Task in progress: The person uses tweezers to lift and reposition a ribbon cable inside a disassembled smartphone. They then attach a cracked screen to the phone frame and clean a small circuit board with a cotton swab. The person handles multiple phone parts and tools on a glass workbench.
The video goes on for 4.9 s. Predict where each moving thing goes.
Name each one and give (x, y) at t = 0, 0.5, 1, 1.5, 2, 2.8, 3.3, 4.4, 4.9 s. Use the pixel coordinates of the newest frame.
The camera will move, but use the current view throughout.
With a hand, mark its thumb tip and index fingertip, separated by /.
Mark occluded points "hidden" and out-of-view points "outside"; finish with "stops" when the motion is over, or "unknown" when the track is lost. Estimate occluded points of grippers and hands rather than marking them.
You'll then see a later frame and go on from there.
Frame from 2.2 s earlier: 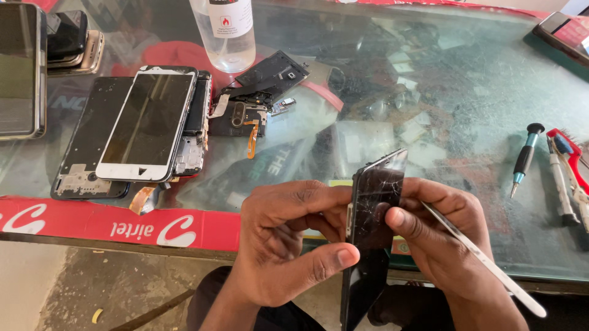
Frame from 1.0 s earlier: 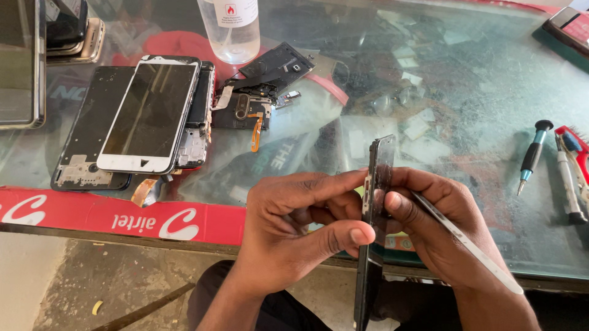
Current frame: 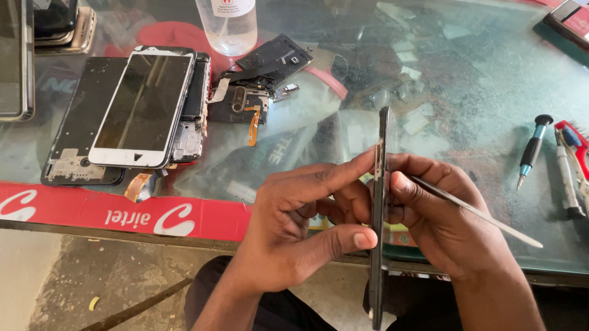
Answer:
phone frame with cracked black screen: (379, 219) (370, 187) (360, 183) (365, 190) (365, 191) (325, 173) (340, 178) (335, 171) (353, 171)
metal tweezers: (472, 211) (480, 206) (483, 241) (481, 246) (456, 244) (460, 272) (425, 250) (445, 235) (448, 224)
left hand: (370, 241)/(368, 162) (341, 170)/(338, 133) (333, 164)/(335, 150) (341, 157)/(326, 174) (345, 156)/(341, 130) (281, 134)/(344, 146) (319, 180)/(348, 171) (321, 163)/(337, 147) (349, 160)/(327, 113)
right hand: (404, 175)/(380, 165) (405, 156)/(390, 151) (391, 201)/(391, 161) (390, 201)/(393, 170) (386, 212)/(386, 164) (448, 305)/(386, 162) (352, 218)/(371, 169) (376, 194)/(406, 205) (385, 185)/(425, 204)

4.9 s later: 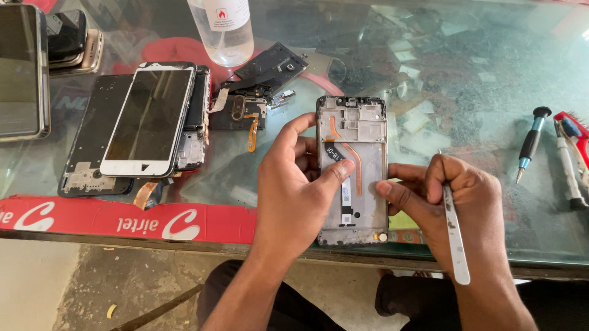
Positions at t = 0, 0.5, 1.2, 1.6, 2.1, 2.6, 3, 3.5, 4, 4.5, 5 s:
phone frame with cracked black screen: (352, 171) (359, 176) stops
metal tweezers: (452, 221) (447, 218) (443, 229) (454, 228) (448, 220) (480, 214) (515, 200) (514, 212) (507, 214) (491, 214) (460, 227)
small circuit board: (283, 97) (283, 97) (283, 97) (283, 97) (283, 97) (283, 97) (283, 97) (295, 114) (306, 130) (340, 138) (383, 177)
left hand: (349, 161)/(326, 116) (360, 170)/(326, 154) (361, 176)/(325, 161) (359, 176)/(328, 144) (353, 174)/(327, 135) (351, 173)/(329, 135) (326, 142)/(309, 119) (261, 99)/(262, 102) (297, 137)/(295, 137) (324, 132)/(330, 123) (367, 182)/(372, 169)
right hand: (388, 184)/(428, 201) (390, 187)/(427, 205) (400, 194)/(430, 220) (403, 192)/(435, 215) (397, 189)/(434, 209) (421, 174)/(444, 186) (521, 165)/(447, 151) (449, 171)/(446, 162) (439, 171)/(433, 162) (433, 148)/(404, 146) (379, 193)/(385, 179)

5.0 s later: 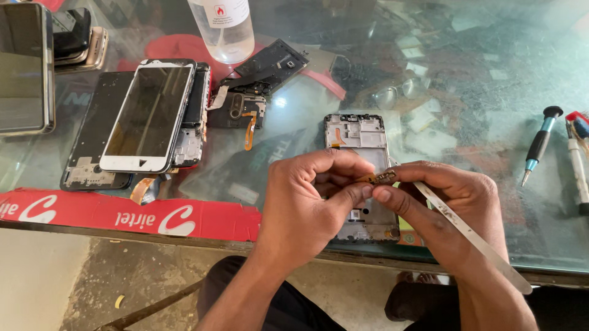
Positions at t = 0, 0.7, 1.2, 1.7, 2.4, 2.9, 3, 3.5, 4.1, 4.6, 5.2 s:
metal tweezers: (463, 230) (483, 225) (477, 222) (480, 225) (481, 227) (486, 221) (475, 223) (467, 208) (470, 210) (481, 212) (463, 217)
small circuit board: (382, 177) (376, 179) (373, 178) (378, 178) (380, 173) (380, 168) (380, 169) (366, 166) (370, 167) (375, 168) (367, 171)
left hand: (367, 182)/(372, 169) (360, 186)/(380, 164) (363, 183)/(376, 169) (368, 181)/(379, 171) (365, 175)/(374, 168) (366, 171)/(370, 162) (365, 172)/(370, 161) (370, 176)/(374, 159) (359, 173)/(369, 163) (365, 174)/(368, 164) (365, 179)/(369, 168)
right hand: (380, 193)/(387, 179) (399, 174)/(392, 163) (395, 176)/(391, 166) (390, 178)/(390, 175) (392, 181)/(392, 175) (398, 164)/(389, 166) (391, 169)/(391, 164) (381, 163)/(383, 158) (384, 160)/(379, 158) (390, 157)/(381, 155) (378, 171)/(381, 158)

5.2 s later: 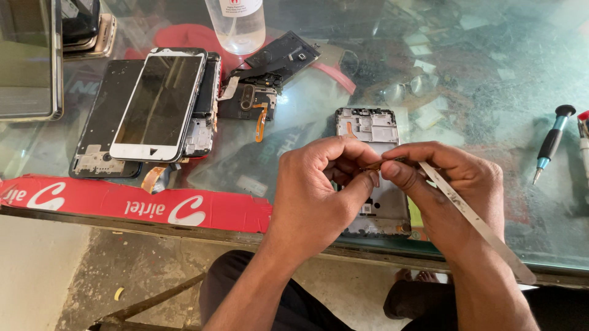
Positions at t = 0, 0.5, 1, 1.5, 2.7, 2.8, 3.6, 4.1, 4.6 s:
metal tweezers: (469, 215) (469, 212) (475, 214) (485, 226) (486, 218) (482, 200) (430, 151) stops
left hand: (373, 174)/(377, 163) (371, 165)/(373, 158) (364, 160)/(372, 146) (375, 184)/(381, 150) (380, 184)/(381, 153) (377, 184)/(381, 154) (368, 174)/(372, 148) (374, 177)/(379, 147) (376, 176)/(380, 144)
right hand: (385, 167)/(389, 154) (391, 158)/(386, 149) (395, 169)/(396, 147) (401, 167)/(404, 148) (409, 187)/(419, 187) (409, 186)/(418, 187) (434, 189)/(450, 178) (556, 219)/(569, 213) (564, 231)/(579, 216)

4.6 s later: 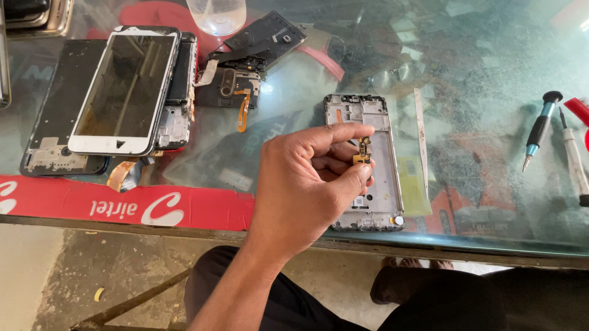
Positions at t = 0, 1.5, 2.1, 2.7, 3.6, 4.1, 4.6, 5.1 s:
small circuit board: (364, 152) (361, 153) (357, 152) (357, 160) (356, 161) (355, 165) (355, 160) (354, 168)
toothbrush with blue bristles: hidden (435, 189) (433, 190) (430, 176) (427, 183) (432, 174) (427, 191) (427, 178)
left hand: (365, 166)/(370, 133) (355, 175)/(367, 133) (350, 174)/(365, 129) (345, 167)/(361, 124) (347, 174)/(362, 134) (345, 175)/(362, 135) (342, 177)/(360, 141) (341, 178)/(364, 143)
right hand: (542, 216)/(555, 200) (448, 188)/(445, 168) (442, 190)/(443, 169) (438, 184)/(444, 160) (436, 188)/(440, 164) (442, 183)/(450, 161) (433, 188)/(436, 168) (438, 185)/(440, 164)

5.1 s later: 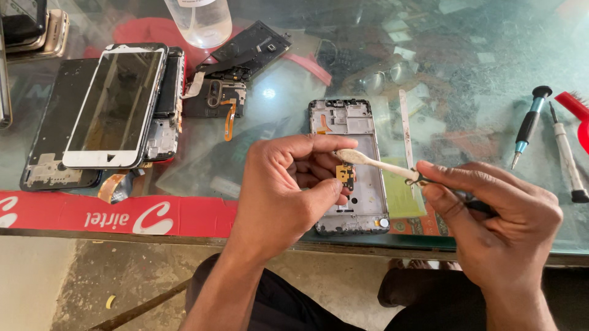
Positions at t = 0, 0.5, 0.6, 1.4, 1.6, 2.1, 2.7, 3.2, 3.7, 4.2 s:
small circuit board: (345, 171) (343, 163) (344, 162) (329, 152) (332, 149) (336, 144) (341, 150) (348, 162) stops
toothbrush with blue bristles: (421, 177) (415, 193) (418, 195) (435, 183) (434, 182) (433, 180) (413, 189) (424, 168) (416, 192) (424, 175)
left hand: (333, 181)/(355, 146) (330, 177)/(350, 144) (330, 176)/(351, 143) (347, 163)/(338, 132) (336, 159)/(336, 126) (333, 155)/(343, 112) (340, 170)/(349, 118) (342, 182)/(360, 128) (348, 177)/(358, 135) (347, 182)/(360, 136)
right hand: (432, 184)/(433, 164) (435, 193)/(427, 174) (441, 198)/(434, 182) (445, 187)/(453, 164) (446, 187)/(452, 164) (445, 183)/(450, 161) (417, 188)/(419, 167) (432, 179)/(439, 158) (426, 190)/(424, 171) (436, 179)/(442, 159)

